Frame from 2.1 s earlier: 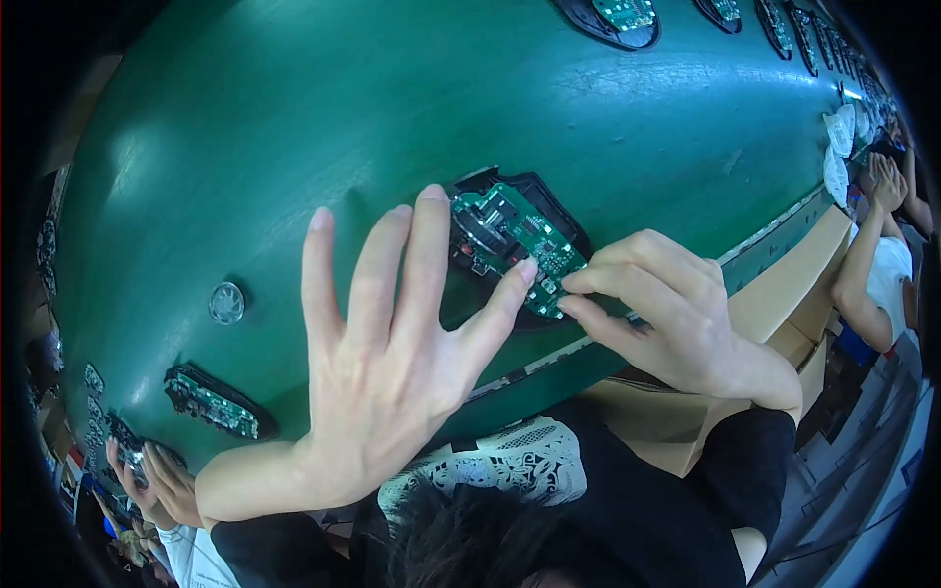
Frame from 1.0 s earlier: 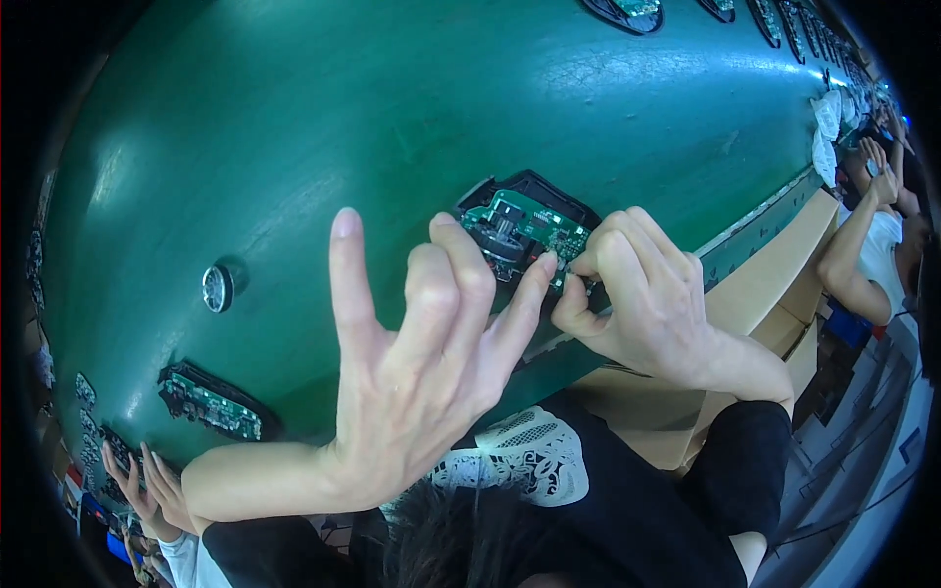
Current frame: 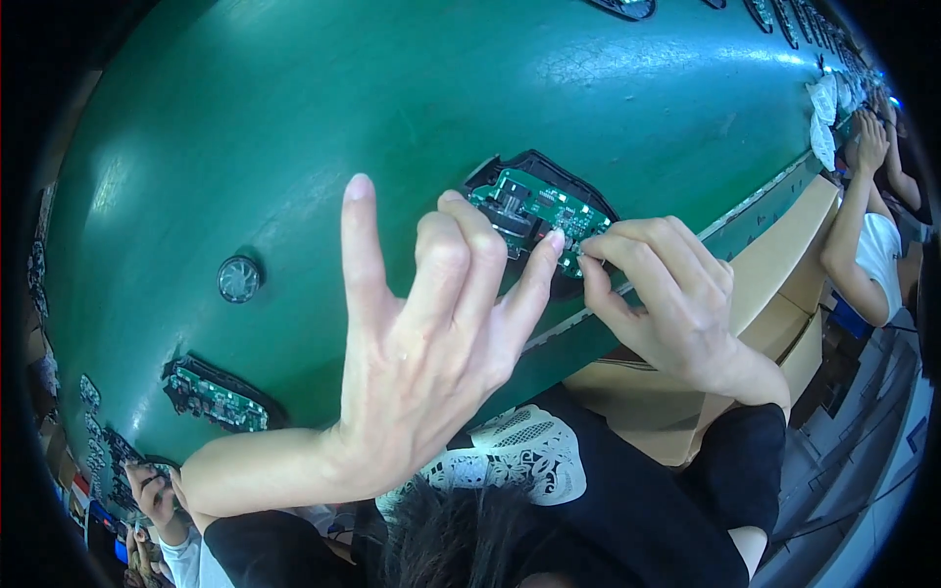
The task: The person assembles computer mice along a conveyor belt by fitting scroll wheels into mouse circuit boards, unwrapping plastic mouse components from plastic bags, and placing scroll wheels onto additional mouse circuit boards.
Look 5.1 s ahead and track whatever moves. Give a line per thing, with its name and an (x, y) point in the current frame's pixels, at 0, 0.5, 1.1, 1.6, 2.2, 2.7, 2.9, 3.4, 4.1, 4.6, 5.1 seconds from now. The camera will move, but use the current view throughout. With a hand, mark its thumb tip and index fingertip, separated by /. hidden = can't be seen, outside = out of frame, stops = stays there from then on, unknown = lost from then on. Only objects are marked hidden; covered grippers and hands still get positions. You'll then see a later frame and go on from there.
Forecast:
black mouse base with green circuit board: (538, 215) (540, 211) (552, 188) outside stops
black mouse base with green circuit board: (221, 395) (221, 395) (221, 395) (221, 395) (235, 371) (382, 266) (378, 275) (393, 260) (411, 252) (410, 252) (425, 271)
black scroll wheel: (240, 278) (240, 278) (240, 278) (240, 278) (278, 232) (427, 206) (351, 224) (356, 224) hidden hidden (377, 253)
left hand: (458, 291)/(542, 232) (467, 287)/(544, 224) (466, 225)/(503, 177) unknown
right hand: (600, 260)/(600, 248) (595, 247)/(611, 251) (646, 268)/(637, 246) (407, 259)/(344, 247) (307, 245)/(253, 219) (445, 234)/(414, 161) (376, 242)/(337, 176) (415, 225)/(317, 184) (447, 243)/(373, 168) (471, 233)/(345, 168) (537, 284)/(498, 260)

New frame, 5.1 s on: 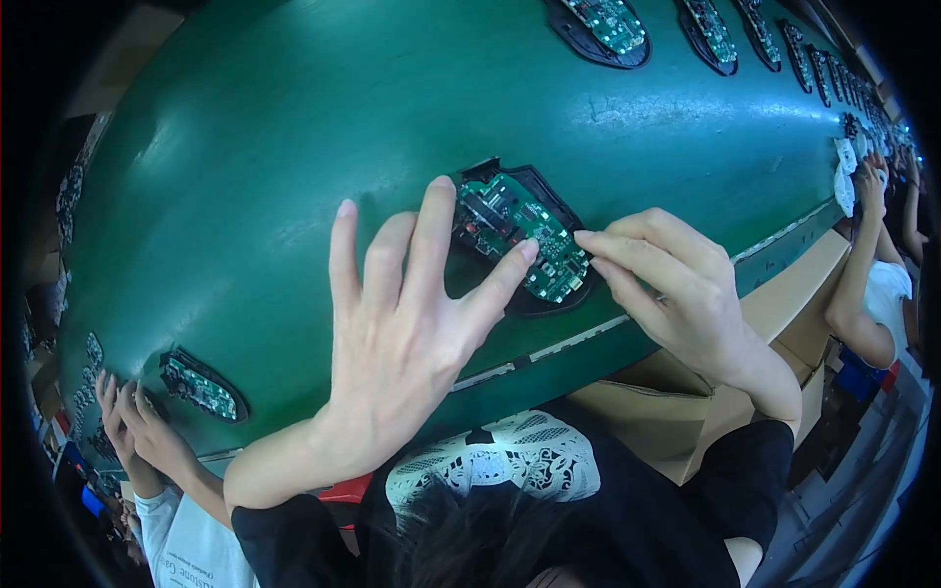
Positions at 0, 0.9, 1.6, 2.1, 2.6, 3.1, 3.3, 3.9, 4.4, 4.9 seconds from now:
black mouse base with green circuit board: (523, 238) (522, 233) (525, 233) (521, 238) (545, 228) (403, 20) (330, 16) stops
black mouse base with green circuit board: (203, 384) (203, 384) (203, 384) (203, 384) (203, 384) (203, 384) (203, 384) (231, 355) (333, 241) (445, 272)
black scroll wheel: (490, 216) (491, 215) (494, 207) (488, 219) (516, 203) outside outside stops
left hand: (460, 310)/(521, 249) (453, 306)/(523, 246) (452, 294)/(527, 242) (451, 307)/(527, 251) (477, 275)/(541, 228) (351, 70)/(391, 9) (189, 122)/(190, 8) (265, 407)/(200, 371) (350, 315)/(312, 235) (390, 340)/(387, 292)
right hand: (604, 264)/(585, 236) (579, 289)/(564, 270) (590, 275)/(582, 262) (572, 274)/(587, 258) (580, 259)/(601, 218) (514, 31)/outside unknown

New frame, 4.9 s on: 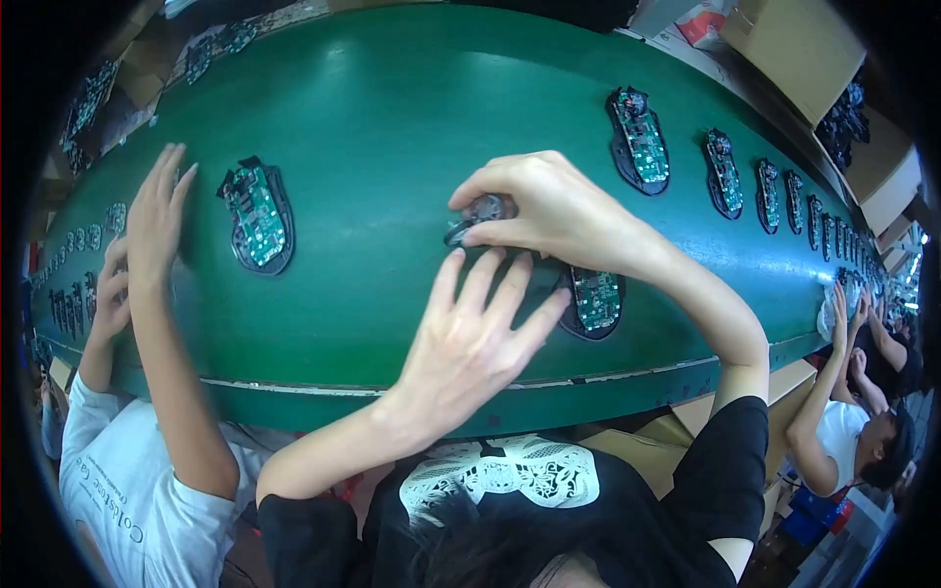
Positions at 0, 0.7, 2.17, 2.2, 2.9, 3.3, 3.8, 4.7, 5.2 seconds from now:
black mouse base with green circuit board: (593, 291) (593, 284) (607, 284) (606, 283) (578, 300) (589, 299) (562, 138) (590, 149) (590, 149)
black mouse base with green circuit board: (257, 216) (257, 216) (257, 216) (257, 216) (257, 216) (257, 216) (257, 216) (433, 240) (565, 294)
black scroll wheel: (491, 210) (612, 227) (618, 242) (615, 241) (575, 269) (584, 267) (548, 93) stops
black scroll wheel: (459, 234) (495, 247) (495, 247) (495, 247) (495, 247) (495, 247) (495, 247) (611, 267) (595, 260)
left hand: (516, 335)/(555, 290) (532, 316)/(591, 277) (552, 310)/(596, 281) (550, 310)/(596, 280) (518, 327)/(586, 297) (534, 334)/(598, 296) (524, 133)/(553, 120) (414, 307)/(440, 222) (508, 353)/(560, 301)
right hand: (472, 228)/(453, 201) (601, 241)/(608, 220) (629, 285)/(621, 232) (630, 286)/(622, 232) (616, 331)/(625, 315) (618, 317)/(629, 313) (635, 269)/(641, 270) (618, 282)/(588, 242) (589, 272)/(589, 247)

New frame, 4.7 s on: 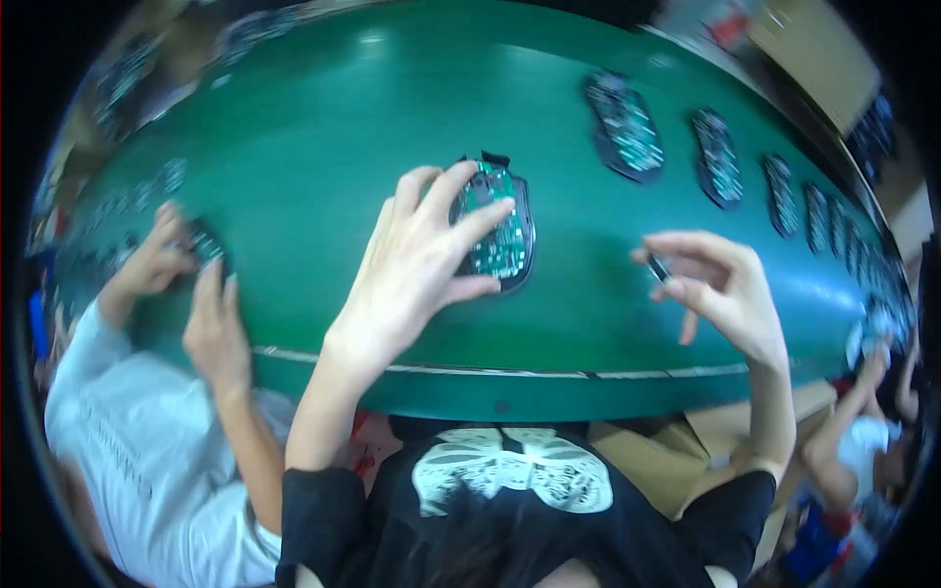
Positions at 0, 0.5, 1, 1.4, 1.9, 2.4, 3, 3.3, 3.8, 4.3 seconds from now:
black mouse base with green circuit board: (493, 223) (610, 289) (613, 289) (620, 291) (618, 294) (606, 301) (604, 301) (604, 305) (642, 289) (582, 130)
black scroll wheel: (657, 268) (642, 259) (614, 257) (619, 258) (622, 266) (604, 271) (605, 270) (604, 273) (629, 256) (532, 70)
left hand: (468, 285)/(502, 208) (552, 339)/(606, 294) (550, 337)/(604, 299) (557, 334)/(608, 298) (563, 333)/(617, 298) (547, 329)/(610, 305) (547, 327)/(611, 304) (545, 330)/(611, 306) (603, 299)/(613, 279) (451, 136)/(484, 77)
right hand: (662, 282)/(637, 242) (636, 269)/(637, 246) (622, 282)/(616, 236) (634, 279)/(614, 229) (657, 291)/(634, 241) (633, 337)/(646, 326) (628, 334)/(638, 325) (642, 343)/(644, 324) (663, 330)/(653, 303) outside

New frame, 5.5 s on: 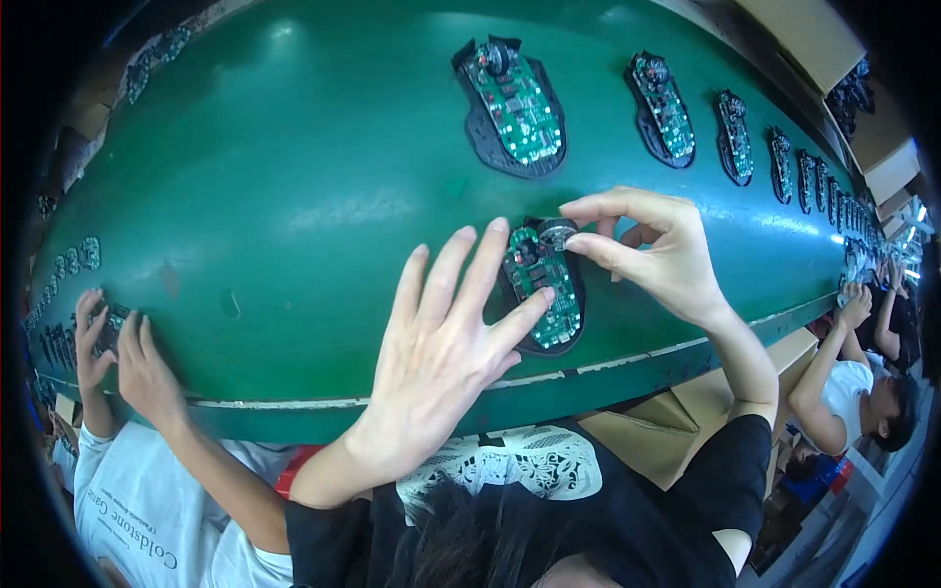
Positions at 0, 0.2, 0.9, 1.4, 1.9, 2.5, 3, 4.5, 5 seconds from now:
black mouse base with green circuit board: (544, 287) (550, 280) (557, 278) (561, 273) (567, 273) (580, 277) (557, 295) (390, 103) (654, 162)
black scroll wheel: (556, 234) (563, 234) (550, 249) (559, 244) (565, 243) (577, 248) (536, 279) hidden hidden
left hand: (496, 349)/(534, 290) (491, 332)/(532, 288) (509, 323)/(548, 289) (514, 318)/(554, 284) (516, 326)/(554, 284) (519, 327)/(556, 288) (502, 340)/(558, 302) (351, 120)/(362, 85) (607, 172)/(660, 148)
right hand: (569, 250)/(558, 211) (573, 257)/(564, 214) (588, 275)/(556, 244) (593, 273)/(560, 226) (589, 281)/(570, 229) (603, 297)/(579, 246) (611, 319)/(612, 300) (791, 404)/(807, 394) (680, 515)/(679, 527)

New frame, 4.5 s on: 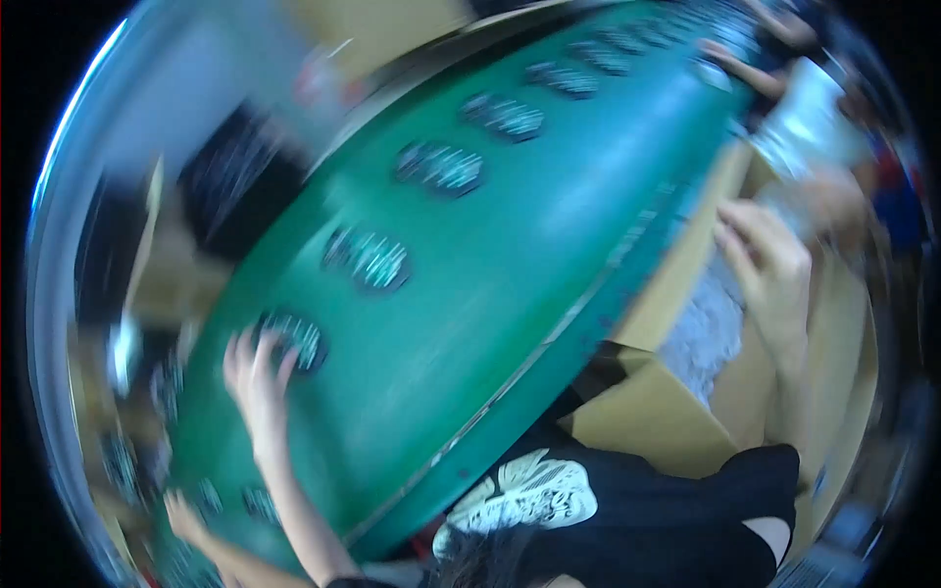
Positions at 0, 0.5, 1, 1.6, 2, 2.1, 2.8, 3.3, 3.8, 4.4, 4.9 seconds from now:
black mouse base with green circuit board: (291, 341) (396, 252) stops
clear plastic bag of mouse components: hidden hidden hidden hidden hidden hidden (876, 359) (466, 319) (436, 304) (481, 253) (485, 259)
left hand: (281, 364)/(270, 345) (364, 299)/(370, 255) (488, 263)/(510, 221) (467, 298)/(480, 263) (464, 318)/(479, 281) (474, 322)/(490, 285) (494, 336)/(514, 275) (469, 374)/(439, 302) (499, 329)/(437, 223) (459, 276)/(451, 270) (480, 261)/(457, 253)
right hand: (720, 239)/(722, 213) (810, 393)/(821, 401) (792, 414)/(818, 401) (808, 387)/(820, 393) (802, 386)/(813, 392) (805, 387)/(815, 392) (873, 366)/(873, 357) (477, 330)/(460, 290) (470, 221)/(431, 221) (519, 200)/(516, 203) (513, 253)/(505, 240)

